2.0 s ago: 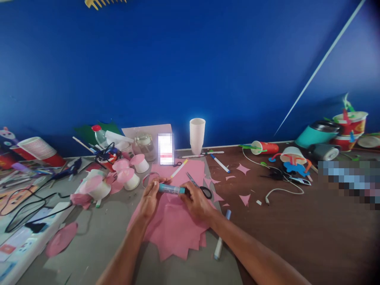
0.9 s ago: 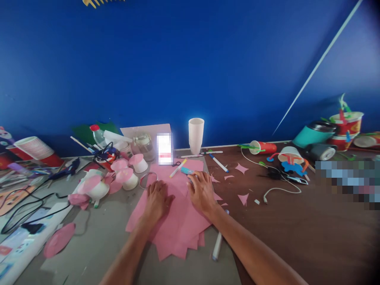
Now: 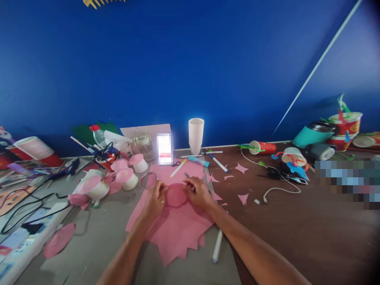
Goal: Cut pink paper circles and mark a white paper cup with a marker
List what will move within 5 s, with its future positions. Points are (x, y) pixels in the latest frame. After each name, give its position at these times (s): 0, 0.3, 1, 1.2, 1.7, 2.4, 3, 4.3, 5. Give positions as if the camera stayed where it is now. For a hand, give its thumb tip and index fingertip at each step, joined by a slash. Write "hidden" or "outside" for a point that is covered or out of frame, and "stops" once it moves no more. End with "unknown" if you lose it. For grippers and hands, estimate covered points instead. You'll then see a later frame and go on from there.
left hand: (167, 185)/(164, 190) (170, 186)/(165, 190) (180, 190)/(170, 193) (177, 187)/(168, 193) (170, 186)/(163, 194) (176, 191)/(167, 195) (177, 191)/(167, 193) (176, 190)/(171, 196) (179, 192)/(170, 198)
right hand: (184, 186)/(182, 185) (184, 182)/(188, 192) (182, 181)/(184, 191) (182, 181)/(186, 190) (182, 191)/(186, 194) (181, 187)/(188, 193) (180, 187)/(191, 193) (177, 190)/(180, 193) (177, 189)/(181, 195)

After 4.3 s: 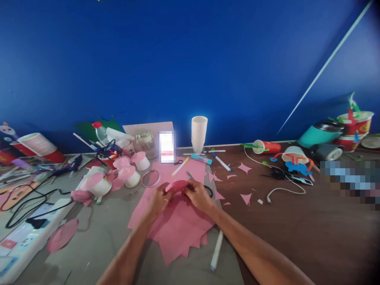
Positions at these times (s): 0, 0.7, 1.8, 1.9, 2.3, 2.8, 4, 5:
left hand: (178, 188)/(173, 194) (182, 190)/(172, 196) (178, 191)/(174, 197) (178, 190)/(174, 195) (183, 193)/(173, 202) (175, 185)/(173, 193) (163, 184)/(166, 187) (157, 181)/(162, 182)
right hand: (179, 188)/(183, 191) (179, 187)/(183, 193) (178, 189)/(181, 194) (176, 192)/(180, 193) (179, 197)/(174, 176) unknown

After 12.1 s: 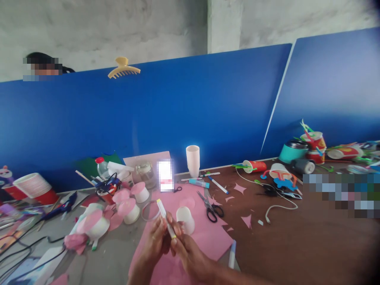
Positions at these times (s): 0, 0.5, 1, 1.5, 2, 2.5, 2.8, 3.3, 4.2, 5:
white marker with yellow end: (166, 220) (165, 217) (147, 211) (153, 216) (160, 215) (171, 220) (175, 227) (196, 193) (198, 190) (196, 208)
yellow marker cap: (175, 240) (175, 235) (174, 249) (180, 209) (194, 191) hidden hidden hidden hidden (205, 189)
right hand: (172, 236)/(170, 258) (176, 234)/(162, 259) (173, 247)/(153, 255) (179, 207)/(171, 211) (193, 189)/(187, 189) (203, 198)/(196, 193) (192, 189)/(190, 198) (195, 189)/(191, 195) (200, 188)/(197, 191) (193, 202)/(184, 204)

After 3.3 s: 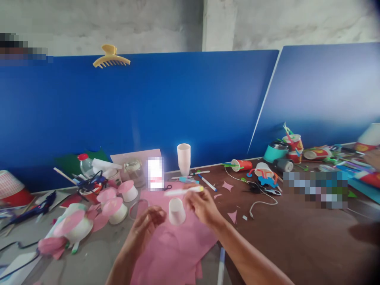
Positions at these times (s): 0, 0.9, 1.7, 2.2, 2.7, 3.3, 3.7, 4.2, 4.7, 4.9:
white paper cup: (176, 211) (167, 215) (170, 216) (168, 219) (170, 218) (168, 217) (169, 213) stops
white marker with yellow end: (185, 192) (187, 189) (184, 207) (186, 213) (185, 214) (185, 213) (184, 218) (183, 227) stops
left hand: (150, 216)/(158, 212) (164, 212)/(165, 212) (173, 216)/(174, 211) (170, 219)/(173, 206) (171, 220)/(174, 204) (165, 219)/(168, 212) (164, 216)/(165, 214) (166, 218)/(169, 211) (169, 216)/(170, 207) (168, 216)/(169, 205)
right hand: (184, 188)/(180, 194) (189, 187)/(186, 190) (181, 201)/(173, 203) (177, 206)/(176, 211) (176, 207)/(176, 213) (180, 207)/(175, 210) (178, 213)/(171, 214) (174, 219)/(166, 217) (173, 224)/(163, 221) (174, 225)/(163, 221)

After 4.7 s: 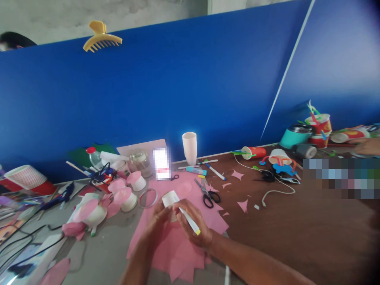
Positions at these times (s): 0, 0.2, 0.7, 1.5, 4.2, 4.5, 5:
white marker with yellow end: (189, 219) (190, 219) (188, 215) (189, 213) (190, 214) (188, 215) (191, 209)
right hand: (179, 213)/(169, 210) (181, 215)/(169, 210) (180, 210)/(175, 208) (180, 207)/(174, 207) (181, 208)/(176, 211) (180, 210)/(175, 210) (183, 202)/(181, 206)

